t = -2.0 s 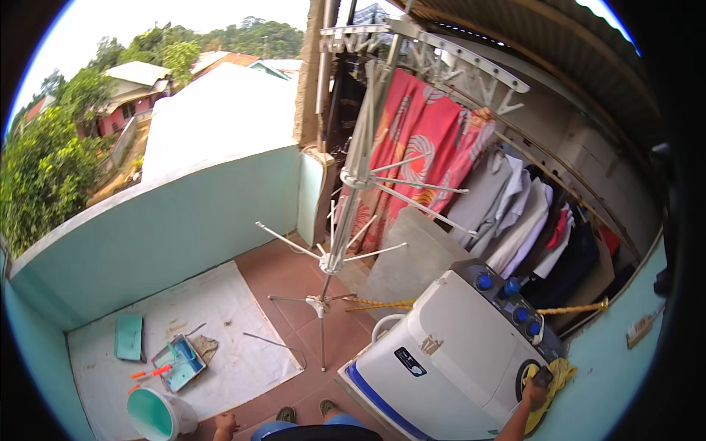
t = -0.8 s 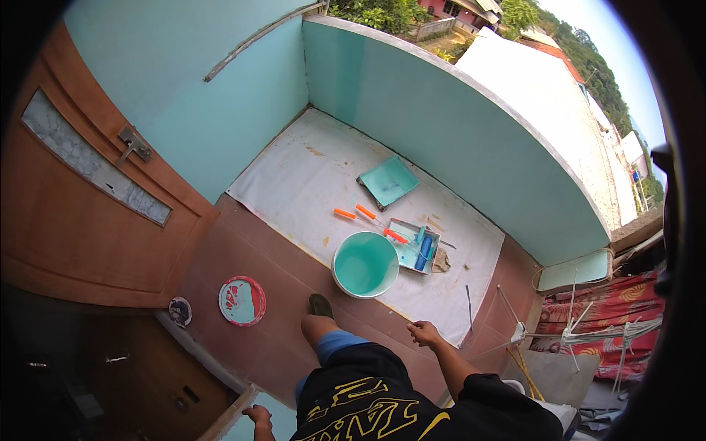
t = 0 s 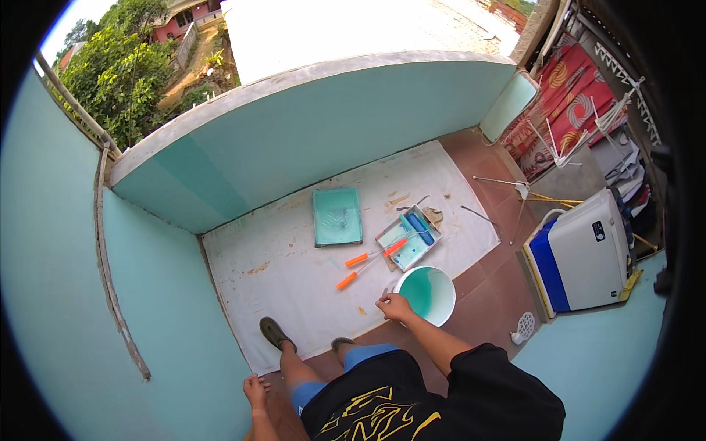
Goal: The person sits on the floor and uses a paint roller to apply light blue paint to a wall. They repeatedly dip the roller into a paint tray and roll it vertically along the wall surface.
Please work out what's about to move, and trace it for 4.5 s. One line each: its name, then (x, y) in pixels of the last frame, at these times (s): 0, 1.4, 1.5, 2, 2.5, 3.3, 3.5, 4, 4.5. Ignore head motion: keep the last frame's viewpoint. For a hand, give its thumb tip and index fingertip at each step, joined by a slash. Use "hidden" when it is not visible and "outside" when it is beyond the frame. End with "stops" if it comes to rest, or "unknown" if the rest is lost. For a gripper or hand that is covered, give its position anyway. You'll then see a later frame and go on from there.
long paint roller with teal sleeve and orange handle: (382, 252) (388, 256) (388, 250) (351, 256) (351, 250) (355, 261) (353, 260) (349, 256) (346, 244)
left hand: (254, 375)/(257, 377) (309, 233)/(309, 231) (308, 229)/(307, 227) (286, 238)/(284, 242) (288, 232)/(286, 236) (287, 234)/(284, 239) (289, 235)/(285, 239) (283, 233)/(280, 238) (284, 231)/(281, 233)
right hand: (375, 304)/(380, 302) (363, 284)/(365, 287) (363, 284)/(366, 287) (354, 299)/(361, 287) (354, 289)/(358, 277) (363, 302)/(367, 290) (361, 300)/(364, 289) (355, 296)/(357, 284) (350, 281)/(353, 270)

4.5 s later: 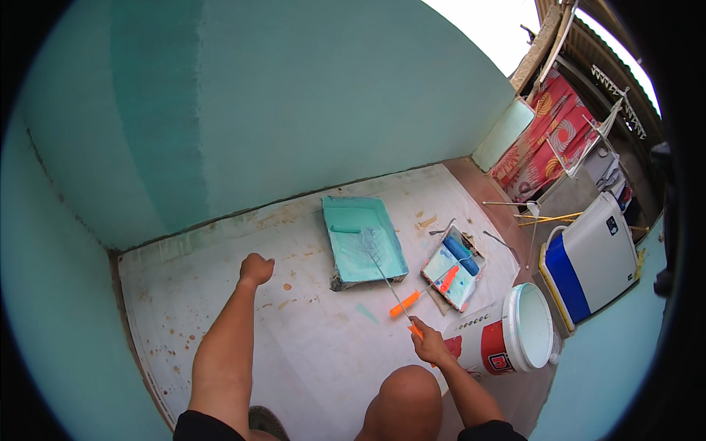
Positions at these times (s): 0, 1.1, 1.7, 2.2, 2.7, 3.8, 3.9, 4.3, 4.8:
long paint roller with teal sleeve and orange handle: (386, 280) (390, 275) (394, 279) (398, 292) (397, 310) (401, 240) (399, 203) (328, 142) (258, 95)
left hand: (272, 262)/(263, 266) (275, 261)/(267, 267) (276, 261)/(268, 268) (276, 267)/(265, 268) (258, 269)/(248, 276) (259, 259)/(252, 272) (256, 260)/(251, 274) (265, 256)/(259, 271) (226, 256)/(222, 269)
right hand: (413, 337)/(413, 318) (411, 329)/(412, 311) (415, 336)/(416, 318) (421, 359)/(426, 342) (421, 381)/(422, 363) (421, 318)/(426, 302) (420, 295)/(422, 287) (344, 251)/(331, 265) (273, 194)/(265, 220)

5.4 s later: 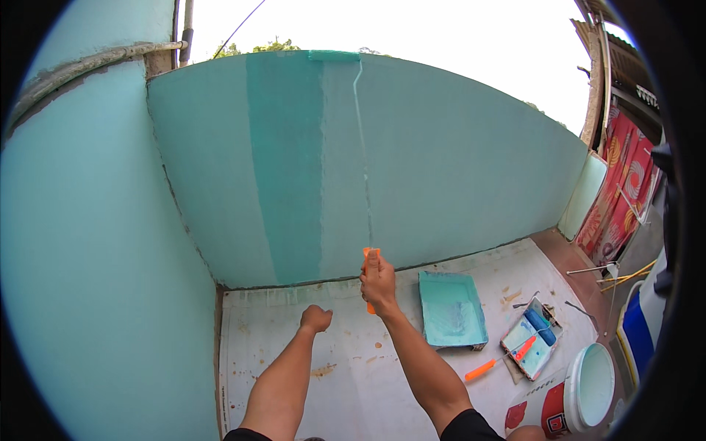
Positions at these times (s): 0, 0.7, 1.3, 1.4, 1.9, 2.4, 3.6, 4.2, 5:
long paint roller with teal sleeve and orange handle: (366, 182) (357, 252) (348, 315) (348, 319) (345, 335) (345, 342) (366, 187) (357, 253) (351, 325)
left hand: (329, 312)/(322, 323) (319, 309)/(313, 316) (316, 311)/(310, 317) (316, 311)/(310, 318) (315, 313)/(310, 320) (316, 313)/(311, 321) (318, 317)/(311, 326) (315, 316)/(309, 325) (311, 319)/(306, 325)
right hand: (373, 251)/(365, 273) (364, 319)/(358, 335) (356, 370)/(350, 381) (355, 373)/(350, 385) (355, 382)/(353, 397) (355, 383)/(352, 400) (374, 255)/(366, 281) (364, 320)/(358, 337) (360, 375)/(354, 385)

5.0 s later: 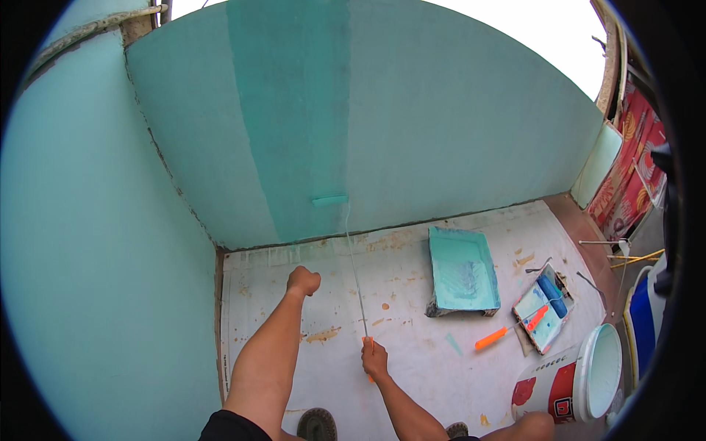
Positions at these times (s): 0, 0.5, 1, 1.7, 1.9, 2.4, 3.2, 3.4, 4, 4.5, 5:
long paint roller with teal sleeve and orange handle: (357, 284) (357, 303) (353, 251) (337, 144) (337, 176) (339, 261) (342, 305) (341, 304) (332, 176) (315, 132) (322, 202)
left hand: (314, 279)/(310, 285) (316, 275)/(310, 286) (305, 282)/(304, 288) (307, 279)/(305, 284) (300, 276)/(298, 278) (288, 271)/(282, 273) (289, 272)/(284, 274) (291, 271)/(287, 273) (274, 271)/(266, 275) stops
right hand: (366, 339)/(361, 349) (366, 347)/(364, 365) (359, 325)/(352, 339) (344, 221)/(339, 246) (346, 256)/(341, 277) (347, 326)/(343, 336) (350, 349)/(347, 365) (350, 350)/(349, 367) (338, 267)/(331, 289) (323, 209)/(319, 235) (330, 282)/(326, 299)

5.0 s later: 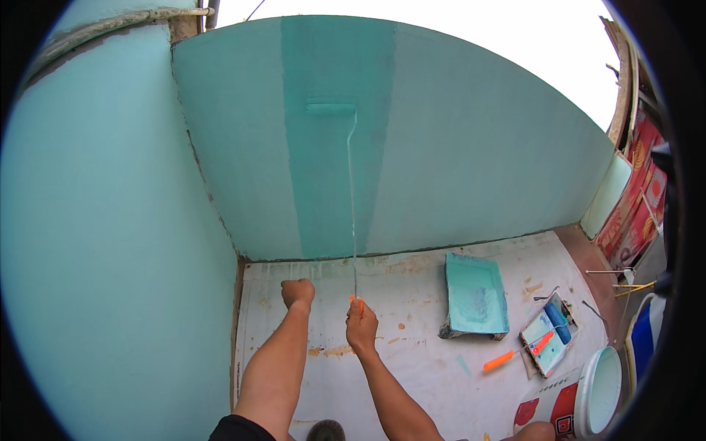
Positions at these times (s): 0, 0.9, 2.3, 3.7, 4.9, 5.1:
long paint roller with teal sleeve and orange handle: (353, 223) (348, 318) (443, 154) (396, 295) (392, 317) (391, 320)
left hand: (300, 284)/(293, 287) (299, 284)/(292, 287) (314, 281)/(304, 283) (307, 283)/(300, 286) stops
right hand: (355, 299)/(349, 315) (352, 366)/(348, 380) (447, 213)/(436, 240) (400, 347)/(395, 362) (399, 358)/(393, 373) (399, 358)/(393, 375)

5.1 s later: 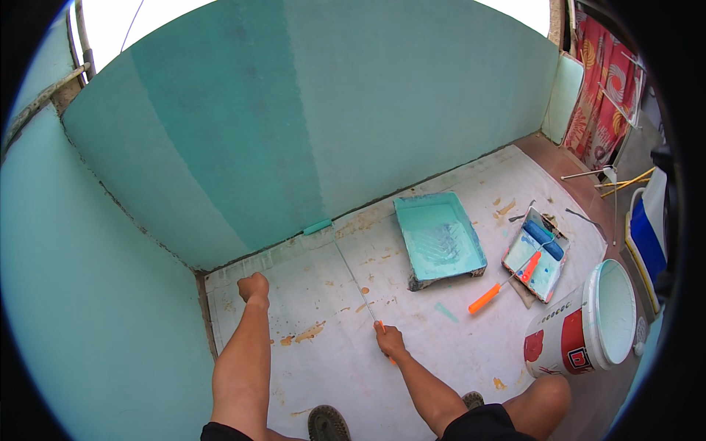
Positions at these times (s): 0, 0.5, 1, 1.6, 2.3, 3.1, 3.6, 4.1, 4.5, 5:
long paint roller with teal sleeve and orange handle: (356, 286) (342, 217) (320, 97) (341, 182) (359, 271) hidden hidden (490, 214) (420, 132) (329, 112)
left hand: (255, 279)/(254, 283) (267, 276)/(260, 281) (267, 273)/(260, 277) (262, 274)/(256, 280) (257, 276)/(254, 281) (293, 261)/(286, 270) unknown
right hand: (377, 323)/(378, 341) (371, 292)/(368, 308) (348, 161)/(349, 193) (363, 249)/(362, 269) (380, 316)/(380, 332) (368, 295)/(374, 304) (441, 246)/(429, 241) (491, 209)/(479, 216) (442, 220)/(446, 227) (351, 201)/(359, 210)

